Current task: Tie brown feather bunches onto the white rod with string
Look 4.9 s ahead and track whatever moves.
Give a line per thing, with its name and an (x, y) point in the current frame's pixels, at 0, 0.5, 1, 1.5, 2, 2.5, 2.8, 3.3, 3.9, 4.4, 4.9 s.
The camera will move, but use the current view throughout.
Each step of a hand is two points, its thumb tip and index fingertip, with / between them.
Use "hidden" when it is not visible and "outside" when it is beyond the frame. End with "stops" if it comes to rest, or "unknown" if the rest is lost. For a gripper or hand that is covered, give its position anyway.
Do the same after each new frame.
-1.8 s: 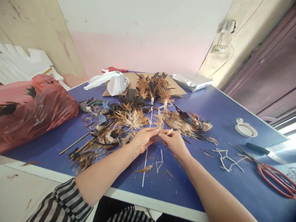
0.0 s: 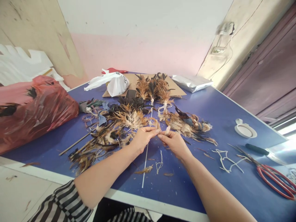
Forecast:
brown feather bunch: (156, 124) (161, 128) (152, 121) (156, 124) (161, 129) (157, 127) (159, 126) (161, 126) (158, 122) (155, 124) (156, 126)
left hand: (161, 130)/(161, 130) (161, 137)/(162, 138) (156, 127)/(158, 127) (160, 130)/(160, 131) (163, 138)/(164, 139) (160, 133)/(161, 134) (162, 134)/(162, 135) (163, 136)/(164, 137) (160, 132)/(159, 132) stops
right hand: (159, 135)/(158, 137) (165, 138)/(166, 141) (170, 127)/(171, 126) (166, 130)/(166, 133) (163, 134)/(163, 134) (159, 139)/(162, 126) (159, 139)/(161, 129) (162, 132)/(163, 134) (179, 125)/(178, 125) (178, 128)/(178, 130) (176, 127)/(178, 129)

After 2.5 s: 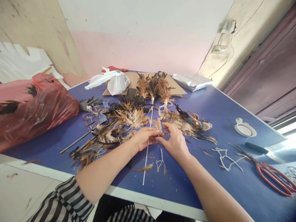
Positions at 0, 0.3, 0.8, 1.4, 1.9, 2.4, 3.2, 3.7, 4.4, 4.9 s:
brown feather bunch: (158, 126) (159, 125) (162, 124) (159, 121) (156, 123) (157, 124) (158, 126) (160, 125) (162, 123) (164, 124)
pale tan feather tuft: hidden hidden hidden (175, 123) (174, 123) (174, 122) (161, 125) hidden hidden hidden
right hand: (159, 138)/(162, 124) (160, 137)/(162, 128) (163, 130)/(163, 133) (179, 124)/(178, 124) (179, 127)/(178, 128) (177, 126)/(179, 128) (163, 131)/(164, 133) (164, 130)/(165, 132) (162, 132)/(163, 132) (164, 131)/(163, 130)

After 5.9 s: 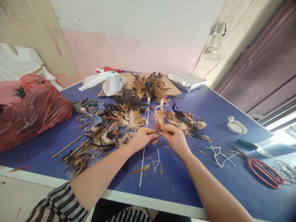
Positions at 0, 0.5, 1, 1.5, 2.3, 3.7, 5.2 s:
brown feather bunch: (159, 123) (145, 115) (124, 103) (126, 103) (145, 116) (153, 121) (124, 99)
left hand: (160, 135)/(160, 138) (148, 128)/(149, 128) (133, 115)/(130, 114) (134, 115)/(131, 114) (149, 125)/(151, 125) (155, 130)/(157, 130) (131, 107)/(132, 106)
right hand: (159, 132)/(160, 132) (163, 129)/(160, 126) (160, 133)/(158, 133) (135, 137)/(138, 138) (161, 127)/(163, 129) (160, 128)/(160, 129) (152, 140)/(147, 133)

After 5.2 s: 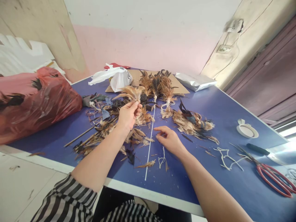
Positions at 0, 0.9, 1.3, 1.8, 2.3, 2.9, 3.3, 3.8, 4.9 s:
brown feather bunch: (133, 95) (153, 115) (154, 116) (156, 117) (160, 121) (165, 121) (165, 122) (166, 121) (165, 122)
light brown feather tuft: hidden (181, 120) (179, 119) (179, 118) (175, 121) hidden hidden hidden (171, 119)
left hand: (140, 103)/(140, 102) (157, 123)/(158, 123) (157, 123)/(158, 124) (159, 125)/(159, 126) (160, 129)/(163, 128) (164, 128)/(164, 130) (163, 129)/(165, 132) (162, 128)/(165, 129) (166, 132)/(164, 133)
right hand: (158, 137)/(154, 130) (186, 123)/(184, 123) (184, 123)/(183, 124) (179, 123)/(181, 124) (173, 126)/(173, 127) (166, 132)/(168, 133) (164, 133)/(167, 133) (162, 133)/(163, 133) (169, 126)/(168, 129)

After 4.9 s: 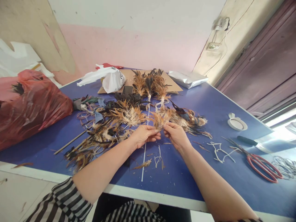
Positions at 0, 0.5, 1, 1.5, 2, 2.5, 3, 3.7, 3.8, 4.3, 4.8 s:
brown feather bunch: (159, 121) (150, 117) (157, 120) (158, 120) (155, 119) (156, 118) (161, 121) (163, 127) (165, 126) (163, 126) (155, 117)
light brown feather tuft: (165, 117) (177, 117) hidden hidden hidden hidden hidden hidden hidden hidden hidden
left hand: (160, 131)/(159, 132) (154, 127)/(155, 126) (158, 128)/(159, 129) (159, 131)/(158, 132) (156, 127)/(158, 127) (158, 128)/(159, 128) (162, 132)/(161, 134) (163, 133)/(162, 138) (163, 133)/(162, 137) (161, 134)/(160, 139) (157, 126)/(158, 128)
right hand: (163, 125)/(163, 128) (174, 119)/(175, 121) (160, 126)/(159, 128) (160, 126)/(162, 129) (160, 126)/(157, 126) (158, 127)/(156, 126) (161, 129)/(160, 131) (159, 131)/(160, 135) (160, 130)/(160, 132) (159, 131)/(160, 131) (165, 145)/(162, 145)

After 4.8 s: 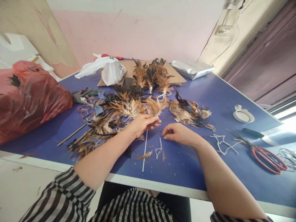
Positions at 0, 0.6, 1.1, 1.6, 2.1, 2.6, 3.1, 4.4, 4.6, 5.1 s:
brown feather bunch: (156, 109) (158, 112) (158, 112) (163, 118) (162, 113) (161, 115) (164, 118) (156, 110) (155, 108) (161, 117)
short white string: (159, 149) (159, 149) (161, 142) (164, 133) (158, 140) (159, 139) (159, 139) (155, 137) (155, 136) (157, 139)
left hand: (158, 118)/(159, 120) (160, 122)/(161, 123) (160, 122)/(162, 124) (162, 129)/(163, 130) (160, 124)/(158, 127) (161, 126)/(165, 127) (163, 127)/(165, 129) (156, 119)/(157, 120) (156, 118)/(157, 120) (162, 127)/(160, 130)
right hand: (166, 137)/(164, 137) (167, 133)/(165, 134) (167, 132)/(166, 134) (177, 114)/(177, 116) (193, 108)/(197, 109) (180, 111)/(183, 115) (182, 111)/(185, 114) (167, 128)/(165, 130) stops

